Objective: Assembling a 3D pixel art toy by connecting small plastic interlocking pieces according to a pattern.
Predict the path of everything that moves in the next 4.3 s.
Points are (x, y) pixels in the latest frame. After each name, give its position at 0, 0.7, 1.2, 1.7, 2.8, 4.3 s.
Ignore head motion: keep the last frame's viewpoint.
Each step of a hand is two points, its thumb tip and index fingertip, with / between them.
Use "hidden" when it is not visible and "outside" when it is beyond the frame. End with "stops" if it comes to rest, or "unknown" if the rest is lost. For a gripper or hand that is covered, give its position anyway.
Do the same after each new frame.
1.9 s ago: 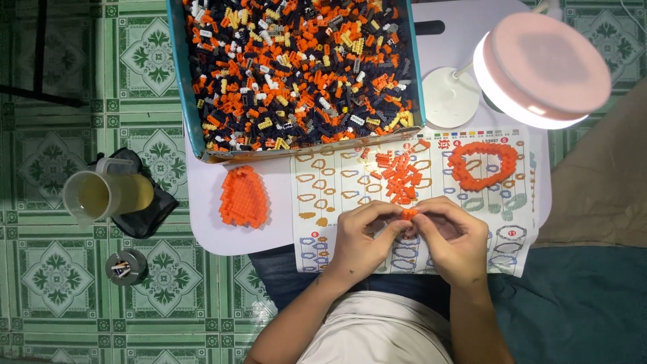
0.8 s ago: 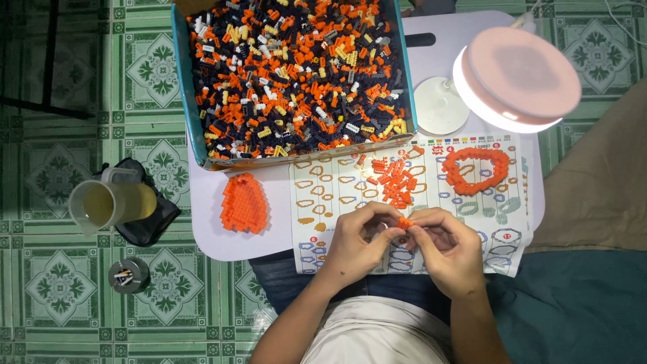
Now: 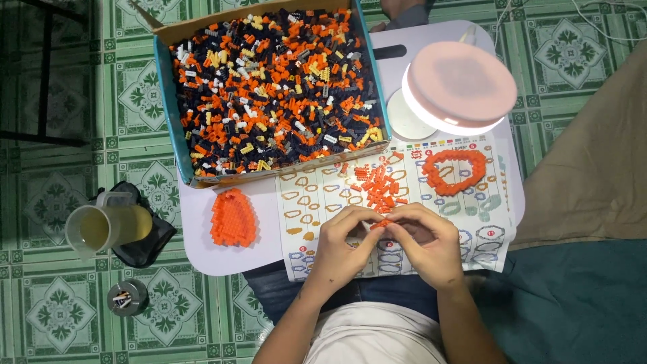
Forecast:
small orange brick assembly: (381, 223) (383, 231) (384, 222) (386, 229) (376, 209) (373, 222)
left hand: (386, 230)/(385, 220) (366, 216)/(367, 207) (383, 227)/(384, 222) (389, 234)/(386, 227) (373, 215)/(373, 206) (373, 223)/(370, 223)
right hand: (389, 225)/(386, 216) (383, 231)/(379, 226) (391, 229)/(383, 216) (392, 228)/(388, 223) (390, 211)/(386, 198) (376, 228)/(371, 218)

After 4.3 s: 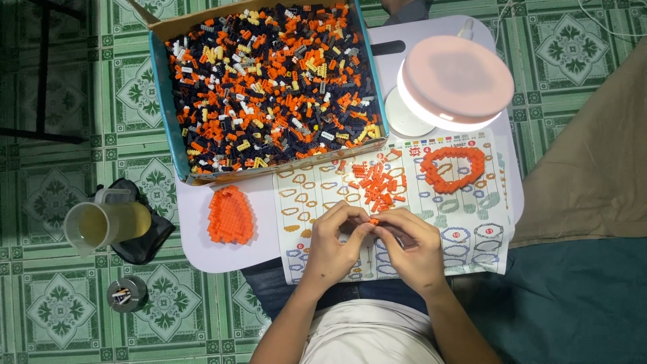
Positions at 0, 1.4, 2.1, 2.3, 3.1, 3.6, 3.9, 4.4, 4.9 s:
small orange brick assembly: (374, 221) (384, 233) (372, 249) (365, 250) (351, 260) (352, 259) (354, 260) (352, 254) (351, 252)
left hand: (374, 223)/(371, 223) (386, 233)/(388, 228) (369, 257)/(368, 246) (364, 260)/(361, 249) (353, 267)/(350, 259) (355, 267)/(351, 259) (356, 268)/(354, 257) (348, 267)/(349, 254) (347, 263)/(348, 253)
right hand: (377, 228)/(372, 217) (385, 214)/(382, 206) (377, 255)/(373, 249) (372, 255)/(367, 249) (359, 262)/(353, 256) (367, 253)/(362, 244) (372, 252)/(369, 239) (361, 262)/(355, 248) (358, 260)/(349, 244)

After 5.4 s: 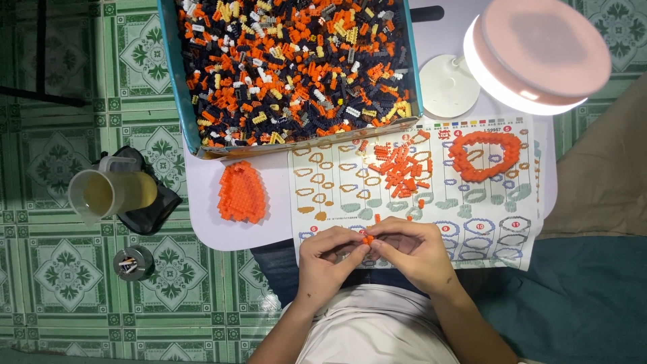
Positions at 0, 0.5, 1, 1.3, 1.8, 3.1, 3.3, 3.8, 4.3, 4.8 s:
small orange brick assembly: (367, 240) (367, 241) (366, 243) (366, 245) (372, 256) (354, 249) (355, 251) (349, 245) stops
left hand: (365, 252)/(365, 240) (364, 253)/(365, 240) (362, 254)/(363, 242) (364, 257)/(365, 247) (370, 266)/(373, 256) (354, 260)/(353, 247) (356, 261)/(355, 246) (351, 256)/(347, 240) stops
right hand: (375, 248)/(368, 234) (374, 248)/(368, 237) (372, 253)/(368, 240) (374, 254)/(368, 242) (406, 207)/(406, 196) (368, 245)/(364, 232) (366, 250)/(364, 239) (366, 256)/(364, 244) (363, 256)/(362, 243) (361, 256)/(359, 243)

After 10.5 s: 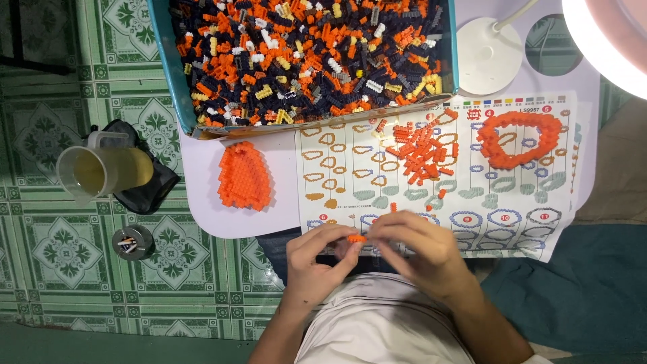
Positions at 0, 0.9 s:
small orange brick assembly: (356, 239) (316, 194)
left hand: (358, 248)/(355, 232) (377, 192)/(382, 176)
right hand: (378, 248)/(372, 236) (409, 161)/(411, 159)

